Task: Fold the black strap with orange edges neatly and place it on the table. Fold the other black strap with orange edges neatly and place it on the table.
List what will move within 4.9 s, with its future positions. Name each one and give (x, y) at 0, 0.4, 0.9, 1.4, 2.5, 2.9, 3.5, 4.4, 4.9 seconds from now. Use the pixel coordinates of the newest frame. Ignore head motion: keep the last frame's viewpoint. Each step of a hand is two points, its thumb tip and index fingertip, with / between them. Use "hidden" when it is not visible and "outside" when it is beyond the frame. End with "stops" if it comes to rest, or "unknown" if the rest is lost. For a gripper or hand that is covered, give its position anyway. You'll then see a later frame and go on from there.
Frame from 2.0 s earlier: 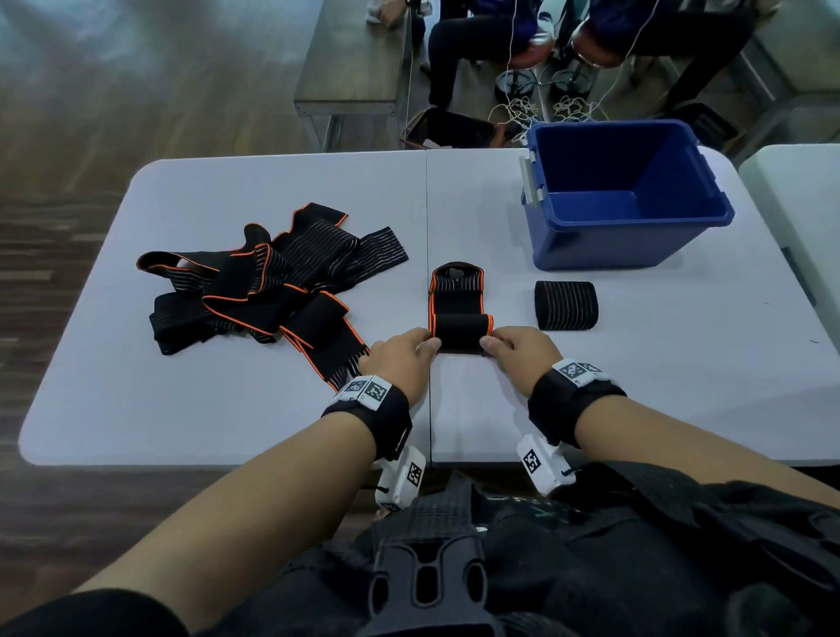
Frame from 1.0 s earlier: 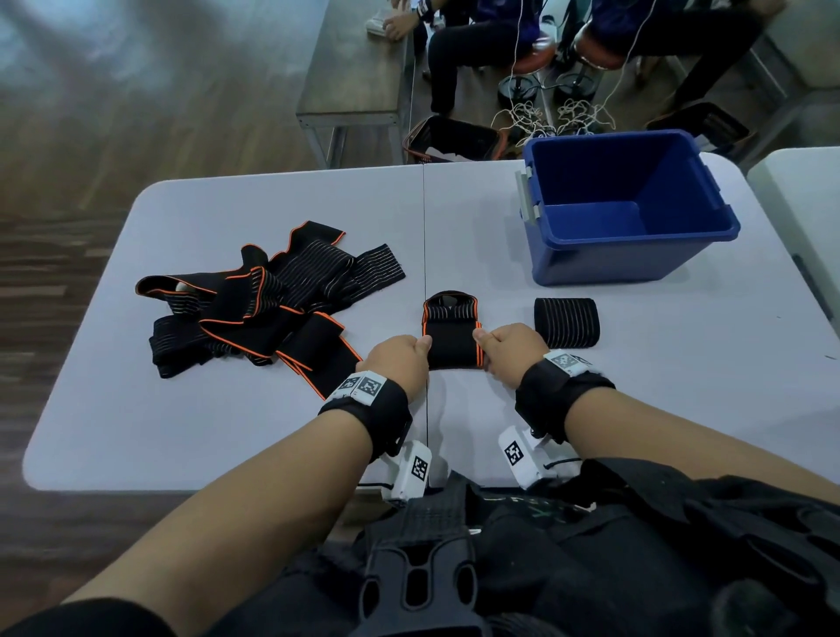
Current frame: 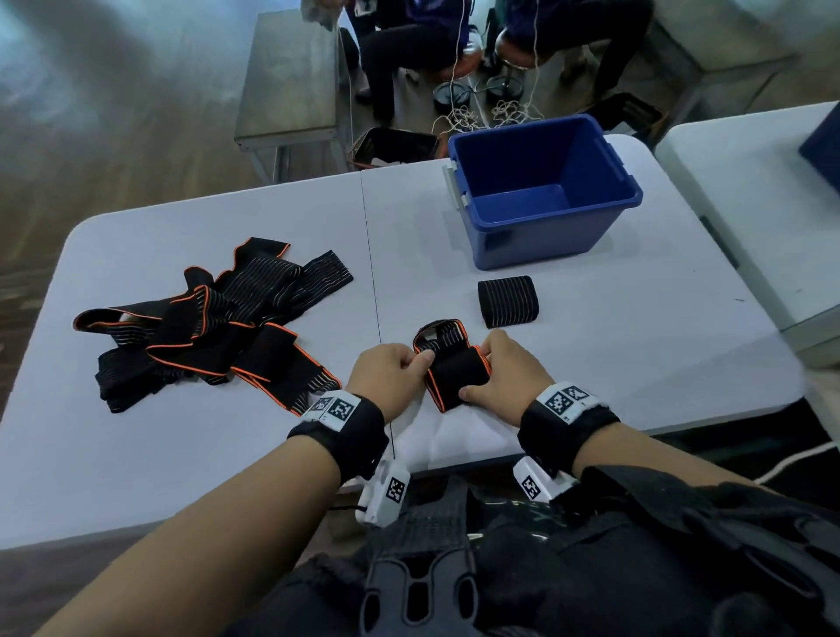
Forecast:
black strap with orange edges: (453, 366) (491, 368) (580, 367) (592, 319) (559, 303) (555, 303) (564, 302) stops
folded black striped strap: (508, 301) (508, 301) (519, 301) (488, 317) stops
black strap with orange edges: (282, 368) (282, 368) (282, 368) (282, 368) (282, 368) (282, 368) (267, 373) (301, 389) (303, 371)
black strap with orange edges: (197, 353) (197, 353) (197, 353) (197, 353) (197, 353) (197, 353) (197, 353) (197, 353) (236, 334)
left hand: (428, 349)/(417, 377) (475, 364)/(466, 370) (515, 309)/(516, 282) (481, 328)/(480, 302) (567, 352)/(552, 315) (493, 349)/(491, 341) (295, 418)/(258, 408) (257, 354)/(258, 338) (216, 313)/(212, 296)
right hand: (462, 393)/(483, 360) (489, 390)/(515, 354) (587, 388)/(615, 358) (597, 332)/(627, 313) (585, 317)/(584, 291) (575, 306)/(573, 286) (430, 377)/(425, 370) (283, 367)/(285, 361) (351, 332)/(313, 336)

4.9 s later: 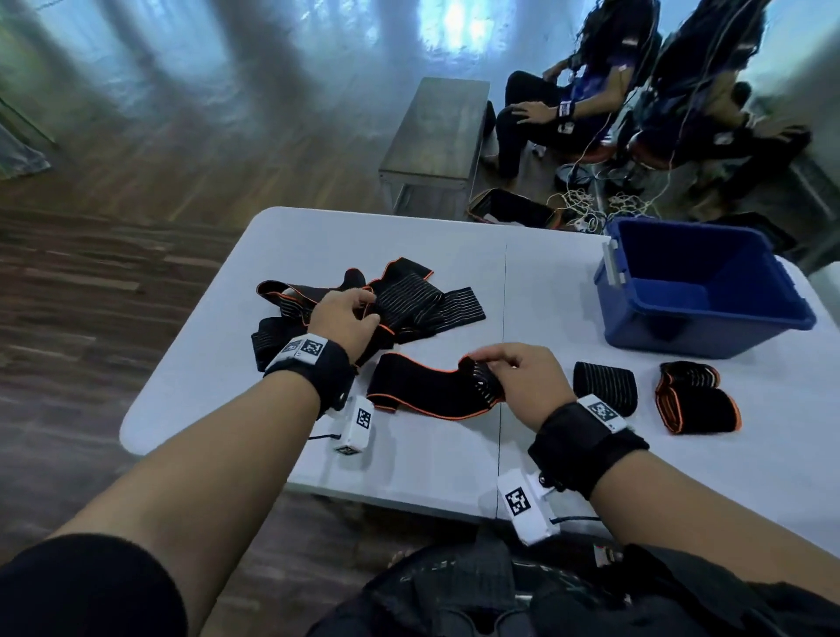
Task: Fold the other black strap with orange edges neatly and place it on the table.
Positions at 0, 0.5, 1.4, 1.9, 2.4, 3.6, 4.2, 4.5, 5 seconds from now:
black strap with orange edges: (433, 387) (432, 359) (585, 190) (585, 219) (598, 218) (584, 221) (604, 219) (574, 259) (527, 315)
black strap with orange edges: (373, 336) (362, 309) (437, 245) (520, 253) (533, 250) hidden hidden hidden hidden
left hand: (377, 314)/(375, 299) (380, 255)/(368, 242) (406, 66)/(432, 41) (513, 47)/(536, 14) (523, 67)/(556, 37) (503, 128)/(530, 95) (543, 175)/(545, 123) (540, 211)/(551, 136) (511, 254)/(521, 210)
right hand: (497, 366)/(469, 359) (479, 332)/(477, 302) (553, 113)/(544, 108) (576, 80)/(559, 81) (579, 97)/(556, 90) (609, 113)/(627, 66) (581, 189)/(605, 166) (564, 228)/(587, 197) (522, 439)/(506, 402)

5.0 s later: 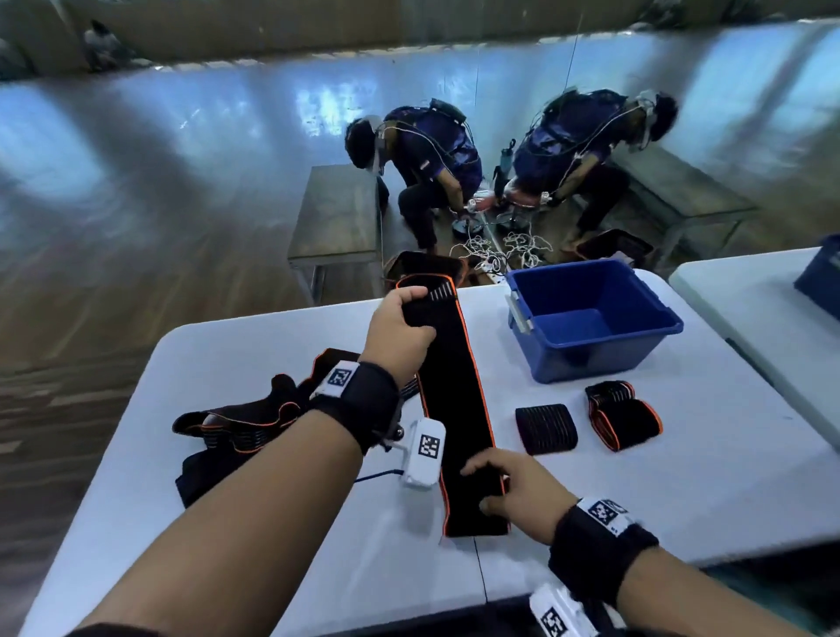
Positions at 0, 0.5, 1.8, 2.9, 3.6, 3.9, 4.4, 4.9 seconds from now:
black strap with orange edges: (457, 401) (461, 463) (458, 445) (464, 449) (460, 447) (458, 448) (459, 446) (457, 437)
left hand: (429, 335)/(427, 294) (422, 390)/(432, 364) (422, 523)/(440, 506) (454, 514)/(452, 548) (450, 523)/(458, 517) (461, 528)/(459, 529) (469, 536)/(460, 516) (454, 492)/(450, 492)
right hand: (488, 512)/(463, 480) (510, 536)/(500, 524) (492, 494)/(495, 509) (501, 503)/(531, 535) (492, 506)/(501, 494) (491, 508)/(493, 513) (494, 527)/(486, 504) (485, 487)/(484, 481)

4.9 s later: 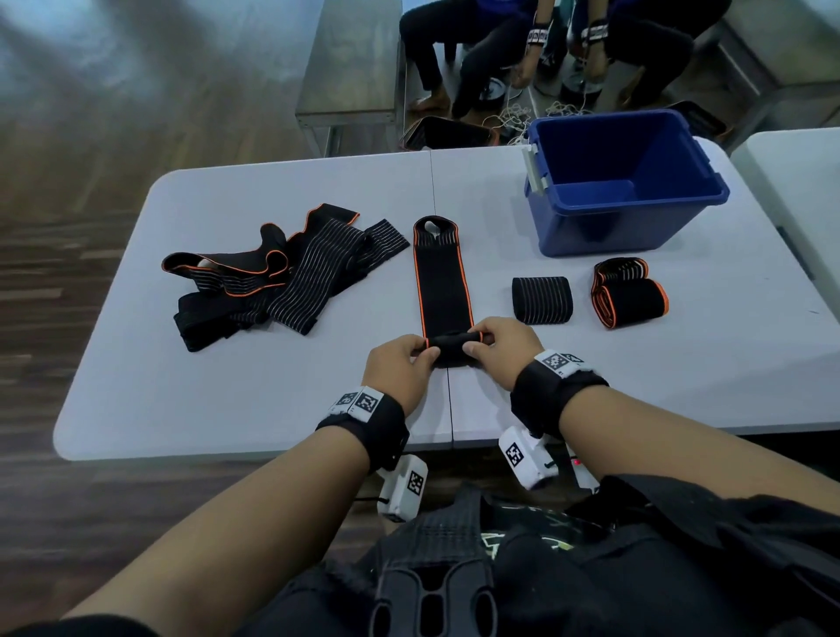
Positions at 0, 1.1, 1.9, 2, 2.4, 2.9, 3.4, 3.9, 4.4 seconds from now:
black strap with orange edges: (444, 296) (442, 309) (450, 304) (452, 304) (451, 311) (451, 330) (453, 330) (456, 344) (452, 344)
left hand: (433, 345)/(431, 346) (433, 345)/(432, 341) (438, 361)/(433, 331) (437, 357)/(434, 333) (436, 353)/(433, 354) (440, 362)/(432, 382) (424, 362)/(432, 329) (429, 355)/(422, 376) (414, 329)/(426, 345)
right hand: (466, 345)/(466, 340) (465, 343)/(472, 342) (469, 358)/(467, 338) (470, 356)/(469, 336) (479, 346)/(480, 340) (481, 348)/(484, 331) (463, 385)/(473, 326) (472, 334)/(501, 359) (468, 337)/(477, 333)

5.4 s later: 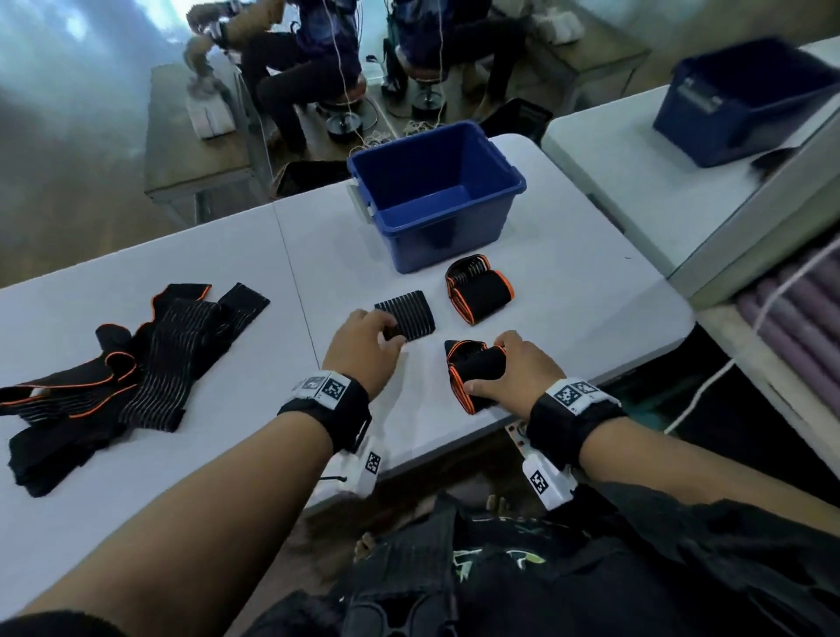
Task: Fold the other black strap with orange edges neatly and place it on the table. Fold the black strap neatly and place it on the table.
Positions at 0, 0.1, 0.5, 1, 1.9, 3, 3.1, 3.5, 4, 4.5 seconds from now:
black strap with orange edges: (475, 373) (499, 366) (527, 345) hidden hidden (466, 345) stops
long black striped strap: (172, 361) (172, 361) (172, 361) (172, 361) (176, 351) (179, 375) (180, 374) (191, 365) (266, 361) (260, 369)
left hand: (399, 335)/(393, 325) (404, 328)/(399, 306) (403, 328)/(396, 305) (323, 350)/(308, 349) (167, 421)/(154, 391) (169, 394)/(175, 397) (177, 390)/(179, 398) (205, 369)/(209, 379) (186, 392)/(179, 359) (172, 385)/(173, 365)
right hand: (466, 386)/(495, 349) (489, 379)/(519, 344) (510, 357)/(542, 328) (419, 296)/(436, 291) (223, 384)/(242, 376) (188, 399)/(193, 372) (199, 393)/(203, 370) (212, 381)/(224, 362) (354, 359)/(343, 347) (320, 375)/(320, 366)

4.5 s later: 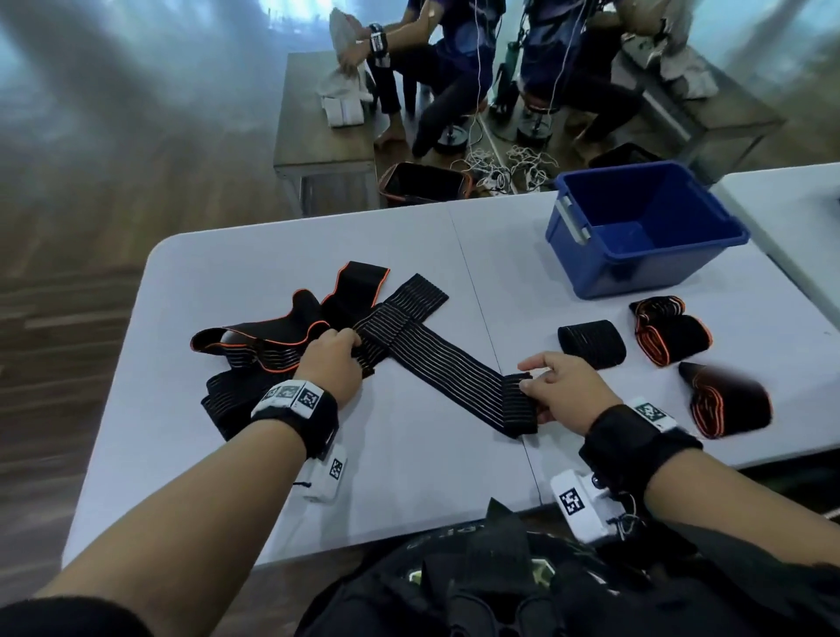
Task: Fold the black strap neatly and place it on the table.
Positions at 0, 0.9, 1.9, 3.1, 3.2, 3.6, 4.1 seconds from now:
long black striped strap: (440, 364) (450, 363) (527, 229) (535, 237) (539, 245) (528, 251) (497, 260)
left hand: (357, 361)/(356, 342) (356, 366)/(371, 364) (471, 111)/(490, 97) (492, 103)/(472, 77) (484, 132)/(488, 108) (497, 151)/(508, 99) (440, 102)/(453, 49)
right hand: (523, 385)/(519, 376) (508, 360)/(525, 365) (519, 136)/(515, 119) (538, 107)/(554, 93) (546, 116)/(557, 109) (541, 161)/(559, 134) (513, 422)/(498, 402)

